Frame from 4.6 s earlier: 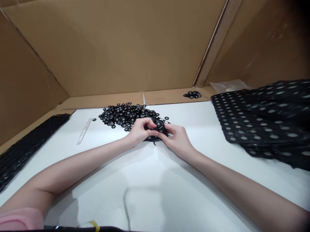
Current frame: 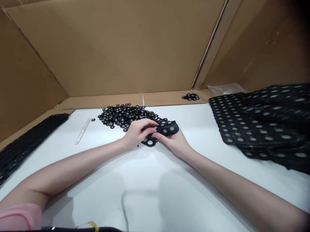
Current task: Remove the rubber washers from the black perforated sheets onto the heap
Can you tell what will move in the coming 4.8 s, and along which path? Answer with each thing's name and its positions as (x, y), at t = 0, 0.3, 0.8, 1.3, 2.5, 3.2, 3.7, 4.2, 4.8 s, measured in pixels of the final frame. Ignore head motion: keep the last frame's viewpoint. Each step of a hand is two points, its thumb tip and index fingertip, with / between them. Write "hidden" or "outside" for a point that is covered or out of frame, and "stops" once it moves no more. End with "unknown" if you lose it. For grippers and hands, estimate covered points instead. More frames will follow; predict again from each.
black perforated rubber sheet: (159, 130) (158, 131) (161, 130) (162, 131) (157, 131) (155, 134) (150, 132) (152, 128) (157, 129)
left hand: (155, 129)/(158, 127) (154, 128)/(156, 133) (154, 129)/(160, 125) (152, 129)/(162, 127) (154, 130)/(160, 127) (156, 129)/(159, 131) (150, 117)/(151, 121) (137, 108)/(140, 107) (154, 127)/(162, 123)
right hand: (153, 134)/(154, 132) (152, 136)/(155, 139) (153, 134)/(154, 132) (152, 135)/(154, 136) (153, 133)/(160, 139) (153, 136)/(159, 145) (153, 135)/(158, 144) (161, 125)/(165, 135) (155, 131)/(156, 134)

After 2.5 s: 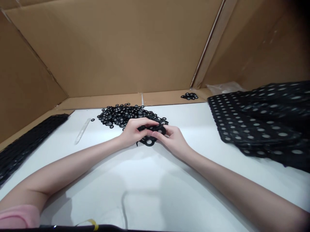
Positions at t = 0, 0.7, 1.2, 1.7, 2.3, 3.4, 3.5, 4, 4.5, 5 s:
black perforated rubber sheet: (155, 130) (153, 133) (148, 131) (150, 127) (155, 128) (158, 128) (157, 128) (158, 125) (158, 125) (152, 128)
left hand: (152, 130)/(158, 126) (154, 128)/(157, 130) (149, 116)/(150, 120) (135, 107)/(138, 107) (152, 126)/(160, 122) (152, 128)/(160, 125) (150, 125)/(157, 123) (152, 128)/(158, 128) (153, 129)/(157, 127) (147, 118)/(147, 122)
right hand: (151, 132)/(158, 138) (152, 135)/(157, 143) (152, 134)/(156, 143) (158, 124)/(163, 134) (153, 130)/(154, 134) (153, 134)/(152, 139) (152, 134)/(151, 140) (153, 132)/(153, 139) (155, 131)/(154, 138) (152, 135)/(151, 143)

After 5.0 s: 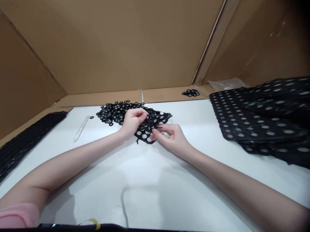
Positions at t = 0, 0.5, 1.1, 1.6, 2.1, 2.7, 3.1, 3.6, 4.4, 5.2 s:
black perforated rubber sheet: (152, 125) (154, 126) (153, 125) (153, 125) (156, 126) (156, 127) (155, 129) (153, 130) (147, 128) (48, 44)
left hand: (147, 115)/(147, 119) (150, 118)/(157, 114) (156, 130)/(158, 122) (156, 130)/(158, 123) (157, 129)/(157, 126) (155, 123)/(159, 124) (154, 125)/(159, 124) (150, 122)/(154, 126) (133, 102)/(137, 101) unknown
right hand: (153, 132)/(151, 140) (152, 132)/(150, 138) (154, 129)/(153, 133) (155, 129)/(153, 133) (154, 131)/(153, 137) (154, 131)/(153, 138) (157, 128)/(155, 134) (154, 133)/(156, 142) (153, 132)/(152, 142) (145, 145)/(138, 145)

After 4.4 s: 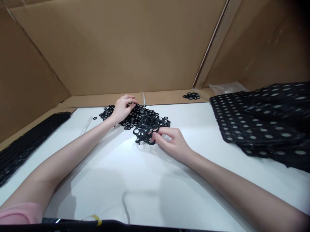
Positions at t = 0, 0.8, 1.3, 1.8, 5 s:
black perforated rubber sheet: (149, 129) (93, 64) (20, 63) (32, 144) (31, 138)
left hand: (136, 104)/(139, 103) outside outside outside unknown
right hand: (155, 133)/(154, 143) (147, 146)/(140, 145) (142, 142)/(136, 138) (142, 141)/(136, 139) (235, 132)/(242, 136)

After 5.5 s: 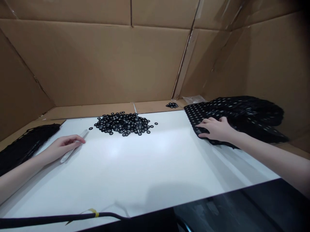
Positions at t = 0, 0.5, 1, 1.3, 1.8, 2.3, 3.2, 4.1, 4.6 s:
black perforated rubber sheet: (209, 117) (208, 118) (155, 130) (106, 146) (90, 169) (103, 164) (108, 160) (113, 154) (113, 154)
white pen-like tool: hidden hidden (71, 124) (59, 145) (57, 136) (100, 129) (110, 133) (99, 141) (98, 146)
right hand: (199, 133)/(197, 128) (213, 109)/(211, 109) (172, 70)/(164, 91) (135, 100)/(137, 117) (120, 142)/(131, 148) (132, 145)/(132, 146) (132, 144)/(133, 146) (133, 141)/(135, 145) (134, 141)/(135, 145)

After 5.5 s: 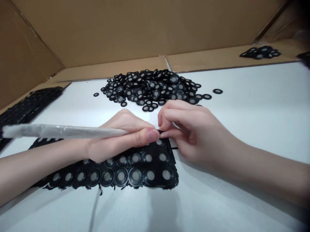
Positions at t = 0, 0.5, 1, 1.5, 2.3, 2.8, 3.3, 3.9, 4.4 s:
black perforated rubber sheet: (111, 164) (111, 164) (110, 165) (106, 166) (89, 170) (89, 167) (89, 163) (90, 161) (97, 170)
white pen-like tool: (80, 132) (71, 151) (68, 155) (78, 141) (70, 165) (75, 169) (56, 191) (63, 200) (58, 142)
left hand: (165, 131)/(127, 146) (153, 141)/(128, 165) (159, 140)/(135, 163) (159, 136)/(132, 162) (163, 166)/(134, 191) (169, 170)/(132, 198) (169, 186)/(132, 219) (178, 185)/(136, 214) (142, 133)/(114, 174)
right hand: (167, 126)/(170, 137) (162, 143)/(166, 136) (160, 144)/(168, 137) (161, 149)/(165, 137) (161, 164)/(166, 144) (163, 166)/(163, 149) (169, 175)/(160, 139) (171, 174)/(160, 144) (167, 181)/(159, 146)

